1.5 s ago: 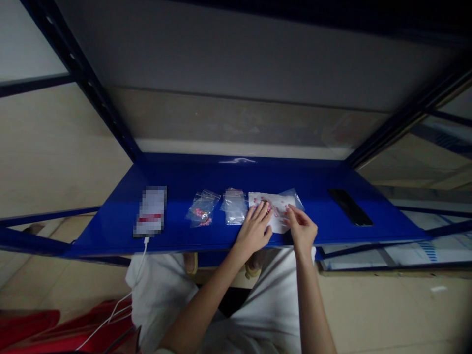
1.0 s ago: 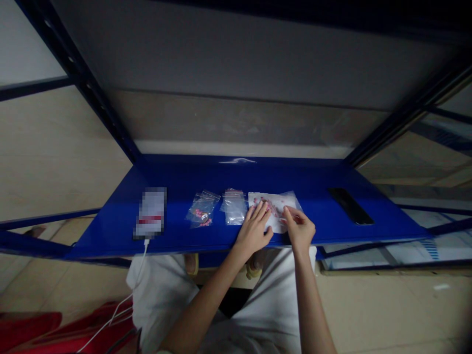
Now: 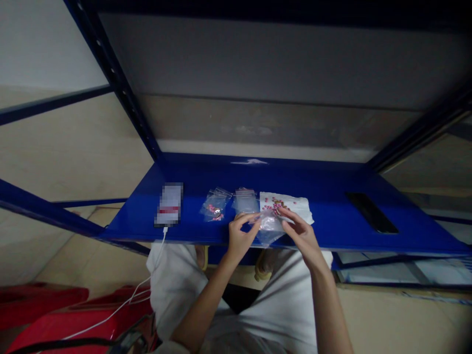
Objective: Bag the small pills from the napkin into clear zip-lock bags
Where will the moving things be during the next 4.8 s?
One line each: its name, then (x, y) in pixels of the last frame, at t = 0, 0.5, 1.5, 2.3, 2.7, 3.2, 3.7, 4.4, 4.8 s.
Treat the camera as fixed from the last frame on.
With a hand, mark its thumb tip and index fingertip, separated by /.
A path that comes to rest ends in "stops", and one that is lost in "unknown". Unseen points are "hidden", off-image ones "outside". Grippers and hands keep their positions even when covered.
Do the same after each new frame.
clear zip-lock bag: (270, 227) (249, 234) (248, 236) (247, 235) (248, 225) (247, 204) stops
clear zip-lock bag: (215, 205) (215, 205) (215, 205) (215, 205) (215, 205) (216, 203) (237, 229) (250, 270) (241, 262)
left hand: (260, 220)/(261, 215) (246, 218)/(249, 222) (241, 217)/(247, 223) (241, 220)/(245, 230) (228, 218)/(235, 215) (217, 210)/(217, 210) (226, 236)/(226, 243) (226, 260)/(222, 267) (244, 260)/(244, 283)
right hand: (281, 221)/(278, 209) (253, 219)/(250, 219) (254, 218)/(255, 225) (250, 224)/(246, 229) (255, 209)/(252, 215) (249, 193)/(253, 185) (249, 221)/(244, 204) (250, 266)/(243, 267) (240, 272)/(241, 270)

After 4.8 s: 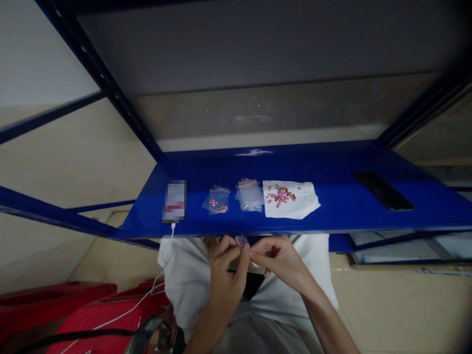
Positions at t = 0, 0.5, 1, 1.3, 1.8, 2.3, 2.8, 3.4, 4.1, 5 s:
clear zip-lock bag: (245, 249) (248, 247) (257, 244) (257, 243) (261, 236) (257, 248) (267, 236) (300, 196) (296, 192) (295, 190)
left hand: (248, 247)/(250, 269) (248, 239)/(245, 259) (257, 242)/(255, 258) (253, 238)/(255, 258) (252, 240)/(253, 247) (249, 256)/(247, 272) (262, 239)/(255, 253) (291, 205)/(293, 188) (288, 203)/(286, 187) (288, 205)/(285, 187)
right hand: (245, 259)/(247, 257) (249, 253)/(247, 250) (254, 253)/(256, 252) (257, 252)/(255, 250) (272, 240)/(268, 238) (267, 251)/(265, 231) (281, 227)/(268, 221) (310, 192)/(306, 192) (310, 187)/(312, 189) (312, 184)/(314, 185)

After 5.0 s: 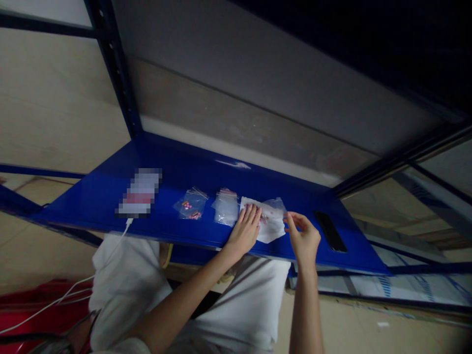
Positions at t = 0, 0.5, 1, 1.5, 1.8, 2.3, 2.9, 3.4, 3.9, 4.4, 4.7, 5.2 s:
clear zip-lock bag: (272, 215) (270, 214) (280, 216) (245, 241) (227, 237) (226, 241) (223, 245) (224, 241) (229, 206) stops
clear zip-lock bag: (191, 204) (191, 204) (191, 204) (191, 204) (191, 204) (191, 204) (191, 204) (191, 204) (191, 204) (193, 202) (196, 203) (209, 259)
left hand: (260, 227)/(261, 209) (261, 227)/(264, 213) (261, 225)/(264, 206) (239, 237)/(238, 238) (227, 224)/(229, 228) (222, 222)/(224, 234) (225, 226)/(224, 239) (224, 225)/(225, 235) (196, 207)/(192, 200) (193, 205)/(191, 203) (197, 204)/(198, 204) (213, 245)/(205, 257)
right hand: (288, 214)/(287, 214) (277, 215)/(281, 212) (286, 219)/(290, 215) (255, 233)/(249, 227) (232, 229)/(229, 227) (233, 227)/(229, 227) (230, 230)/(227, 233) (229, 233)/(226, 228) (239, 195)/(238, 196) (241, 200)/(242, 196) (242, 224)/(242, 215) (226, 252)/(219, 259)

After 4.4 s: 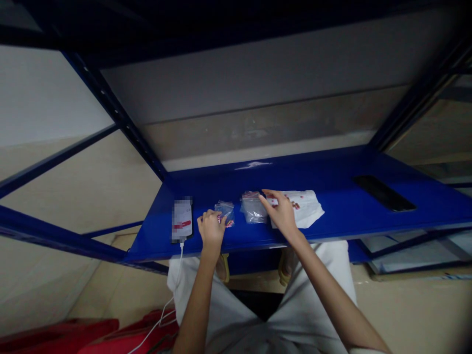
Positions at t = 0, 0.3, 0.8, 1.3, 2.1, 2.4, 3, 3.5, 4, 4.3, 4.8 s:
clear zip-lock bag: (223, 213) (224, 212) (249, 254) (261, 253) (267, 250) (265, 248) (273, 239) (273, 252) (282, 245) (294, 237) (305, 207)
left hand: (224, 215)/(223, 215) (224, 213)/(225, 213) (248, 242)/(246, 254) (261, 249)/(256, 268) (265, 243)/(264, 263) (263, 243)/(266, 259) (262, 248)/(265, 258) (259, 261)/(260, 275) (277, 256)/(273, 265) (285, 239)/(280, 248) (298, 223)/(296, 203)
right hand: (261, 196)/(262, 191) (268, 216)/(267, 209) (260, 245)/(258, 253) (259, 258)/(262, 264) (266, 255)/(266, 257) (267, 251)/(268, 257) (285, 239)/(279, 239) (282, 253)/(275, 235) (288, 248)/(274, 233) (297, 242)/(287, 231) (321, 212)/(321, 208)

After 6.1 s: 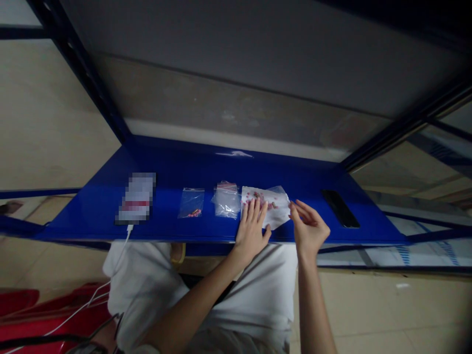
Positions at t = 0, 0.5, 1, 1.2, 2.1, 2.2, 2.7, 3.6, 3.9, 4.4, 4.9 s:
right hand: (292, 205)/(296, 199) (288, 207)/(289, 204) (287, 201)/(288, 202) (284, 197)/(287, 201) (284, 198)/(285, 200) (285, 200)/(286, 201) (283, 205)/(283, 203) (285, 205)/(285, 205) (282, 203)/(286, 201) (275, 203)/(280, 204) (278, 205)/(279, 203)

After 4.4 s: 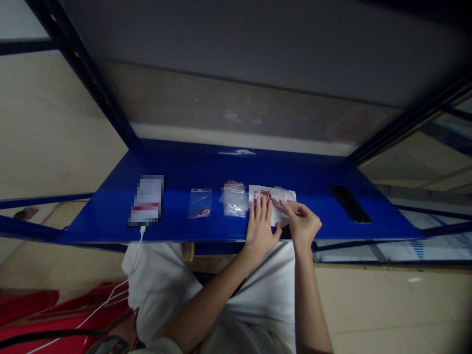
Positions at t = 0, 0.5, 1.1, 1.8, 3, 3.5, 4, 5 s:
clear zip-lock bag: (281, 203) (281, 201) (280, 206) (289, 200) (326, 213) (325, 214) (311, 206) (241, 248)
right hand: (284, 200)/(288, 202) (287, 202)/(287, 200) (281, 203)/(284, 198) (287, 203)/(293, 197) (323, 217)/(318, 215) (323, 220)/(318, 217) (305, 213)/(311, 208) (244, 232)/(243, 234)

